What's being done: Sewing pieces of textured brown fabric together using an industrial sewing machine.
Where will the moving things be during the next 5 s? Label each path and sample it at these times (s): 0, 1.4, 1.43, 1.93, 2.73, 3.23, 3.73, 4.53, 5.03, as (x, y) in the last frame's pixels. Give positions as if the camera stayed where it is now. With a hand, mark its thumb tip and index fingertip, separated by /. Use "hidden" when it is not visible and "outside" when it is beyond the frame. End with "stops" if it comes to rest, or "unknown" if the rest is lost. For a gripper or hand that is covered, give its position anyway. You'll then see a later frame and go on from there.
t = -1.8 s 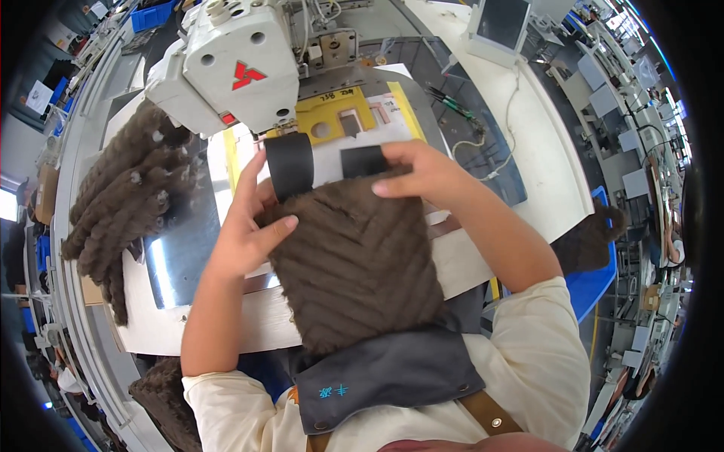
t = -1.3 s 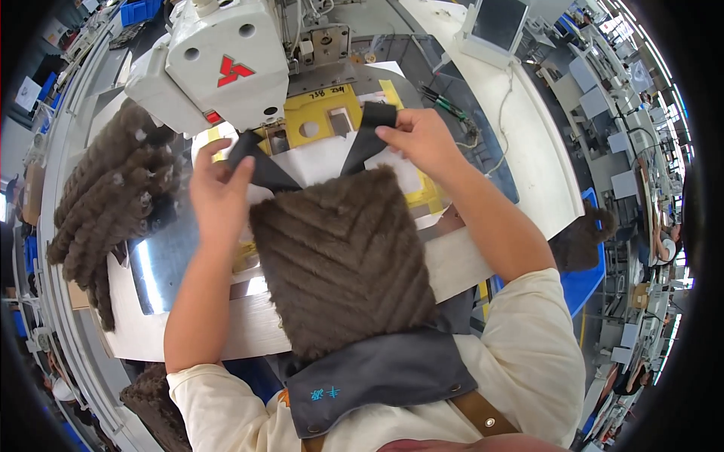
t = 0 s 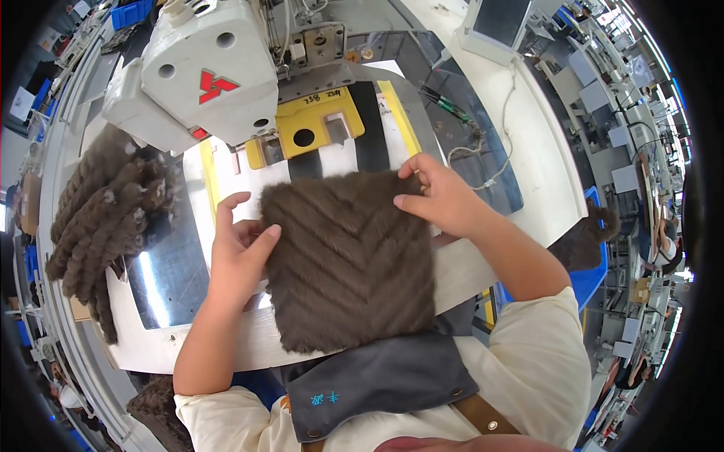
brown chevron fur panel with black strap: (351, 258) (333, 217) (333, 218) (331, 227) (335, 218) (333, 220) (330, 209) (333, 226) (333, 226)
twisted brown fur strip: hidden hidden hidden hidden hidden hidden (100, 237) (217, 212) (350, 176)
left hand: (273, 230)/(251, 200) (242, 177)/(238, 158) (242, 179)/(236, 159) (241, 191)/(238, 168) (251, 182)/(247, 171) (249, 180)/(245, 174) (144, 187)/(141, 182) (320, 194)/(324, 165) (287, 218)/(284, 187)
right hand: (401, 199)/(403, 180) (374, 145)/(368, 127) (375, 144)/(370, 128) (377, 160)/(371, 131) (386, 146)/(376, 125) (384, 145)/(376, 126) (381, 143)/(372, 120) (366, 203)/(366, 170) (425, 174)/(418, 156)

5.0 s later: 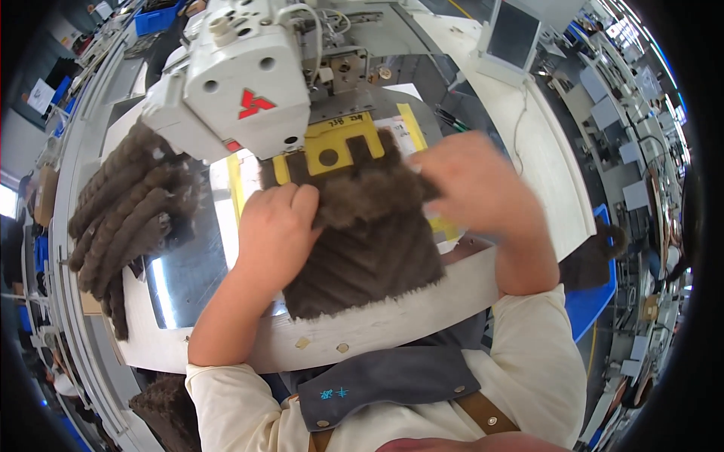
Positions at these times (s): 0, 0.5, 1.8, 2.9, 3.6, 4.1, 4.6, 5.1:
twisted brown fur strip: (371, 194) (388, 218) (429, 223) (357, 208) (363, 206) (361, 208) (353, 211) (357, 217)
left hand: (309, 231)/(309, 202) (340, 269)/(316, 202) (335, 244)/(345, 222) (294, 204)/(299, 171) (289, 191)/(294, 184) stops
right hand: (439, 194)/(433, 177) (401, 227)/(404, 217) (367, 253)/(382, 241) (301, 163)/(313, 152) (307, 155)/(318, 155) (311, 153)/(323, 156) (331, 183)/(305, 167) (325, 178)/(321, 176)

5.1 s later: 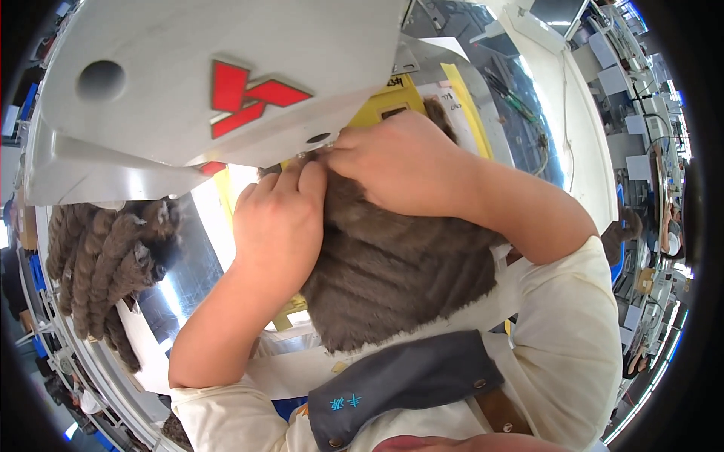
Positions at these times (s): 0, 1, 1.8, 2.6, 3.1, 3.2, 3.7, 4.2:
twisted brown fur strip: (402, 224) (409, 232) (410, 229) (401, 210) (404, 215) (400, 216) (392, 227) (391, 242)
left hand: (304, 194)/(309, 175) (316, 239)/(335, 175) (329, 247)/(333, 169) (323, 233)/(312, 158) (322, 224)/(306, 168) (320, 226)/(305, 169) (317, 228)/(304, 173) (312, 257)/(310, 191)
right hand: (353, 170)/(346, 165) (352, 165)/(340, 161) (360, 142)/(335, 143) (325, 122)/(310, 101) (360, 158)/(334, 155) (357, 161)/(331, 157) (355, 171)/(337, 165) (363, 198)/(355, 192)

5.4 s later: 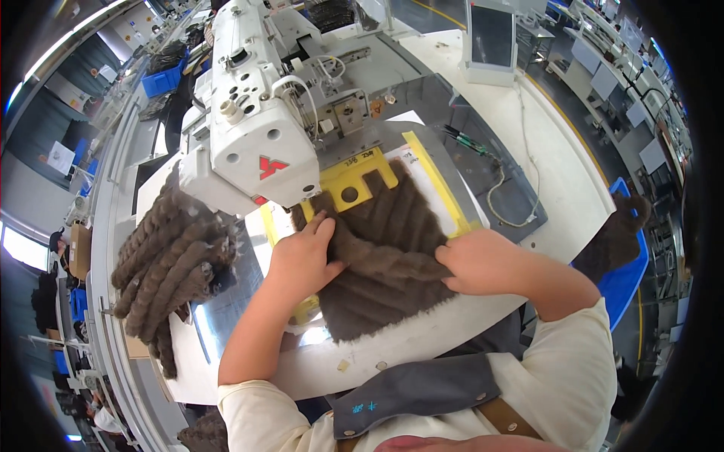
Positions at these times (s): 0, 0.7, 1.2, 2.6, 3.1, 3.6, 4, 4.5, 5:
twisted brown fur strip: (379, 261) (275, 333) (307, 334) (322, 324) (311, 285) (312, 278) (316, 281) (310, 292) (330, 288)
left hand: (336, 268)/(329, 228) (294, 336)/(278, 330) (330, 382)/(325, 369) (294, 302)/(284, 287) (394, 286)/(370, 283) (366, 279)/(363, 268) (356, 280)/(353, 266) (354, 250)/(358, 240) (319, 254)/(331, 221)
right hand: (449, 282)/(453, 267) (438, 355)/(413, 316) (310, 348)/(340, 351) (385, 368)/(407, 351) (408, 281)/(432, 267) (402, 274)/(419, 262) (367, 295)/(366, 266) (364, 234)/(369, 223) (327, 208)/(338, 193)

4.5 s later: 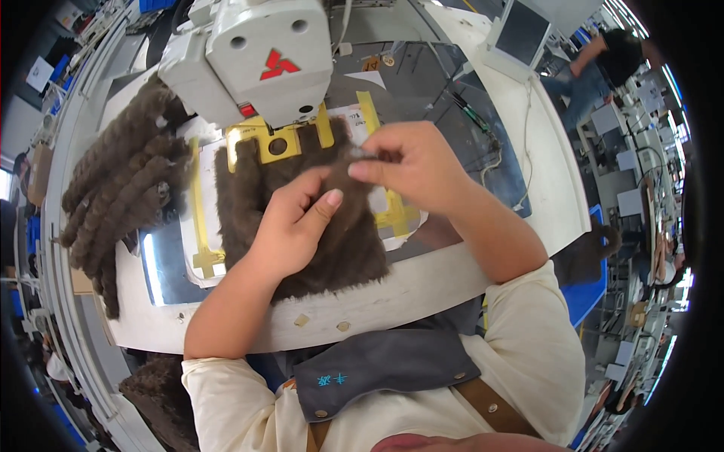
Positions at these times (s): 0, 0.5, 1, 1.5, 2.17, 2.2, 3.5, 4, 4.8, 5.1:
twisted brown fur strip: (277, 232) (295, 232) (296, 234) (294, 227) (294, 229) (295, 226) (296, 220) (294, 220) (296, 209) (288, 205)
left hand: (336, 192)/(341, 182) (291, 191)/(313, 157) (303, 171)/(307, 163) (301, 161)/(301, 158) (300, 158)/(302, 155) (300, 158)/(302, 154) (295, 162)/(302, 150) (304, 192)/(315, 160) (305, 182)/(318, 148) (301, 179)/(311, 146)
right hand: (353, 175)/(360, 165) (308, 143)/(323, 131) (315, 137)/(327, 121) (318, 134)/(331, 129) (346, 139)/(333, 128) (345, 143)/(327, 135) (337, 144)/(330, 147) (343, 138)/(326, 140) (343, 125)/(331, 126) (339, 117)/(330, 111)

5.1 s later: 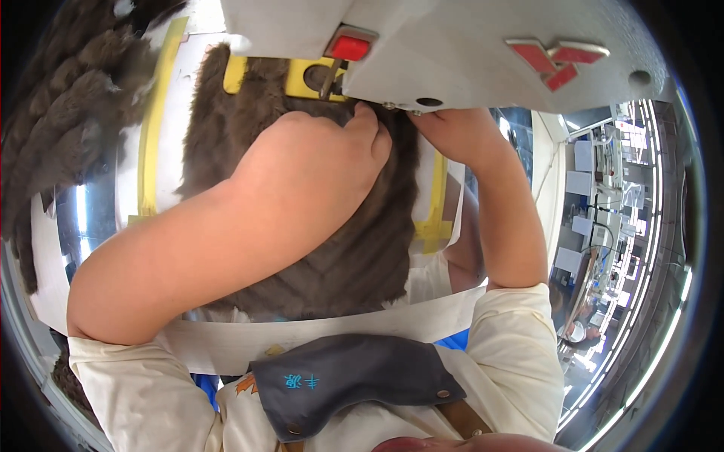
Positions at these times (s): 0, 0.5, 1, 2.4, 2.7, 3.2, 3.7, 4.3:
brown chevron fur panel with black strap: (315, 209) (315, 209) (315, 209) (315, 209) (315, 209) (357, 237) (393, 263) (565, 331)
twisted brown fur strip: (300, 203) (297, 210) (304, 227) (316, 255) (297, 248) (346, 228) (394, 230) (575, 307)
left hand: (331, 170)/(365, 127) (318, 159)/(349, 121) (319, 150)/(340, 123) (317, 186)/(345, 154) (322, 181)/(354, 151) (347, 209)/(372, 170) (367, 255)/(382, 253) (377, 259)/(381, 226)
right hand: (412, 101)/(400, 86) (405, 118)/(392, 104) (388, 148)/(370, 131) (379, 180)/(384, 174) (384, 189)/(379, 169) (430, 199)/(429, 155) (435, 229)/(440, 191) (598, 331)/(604, 319)

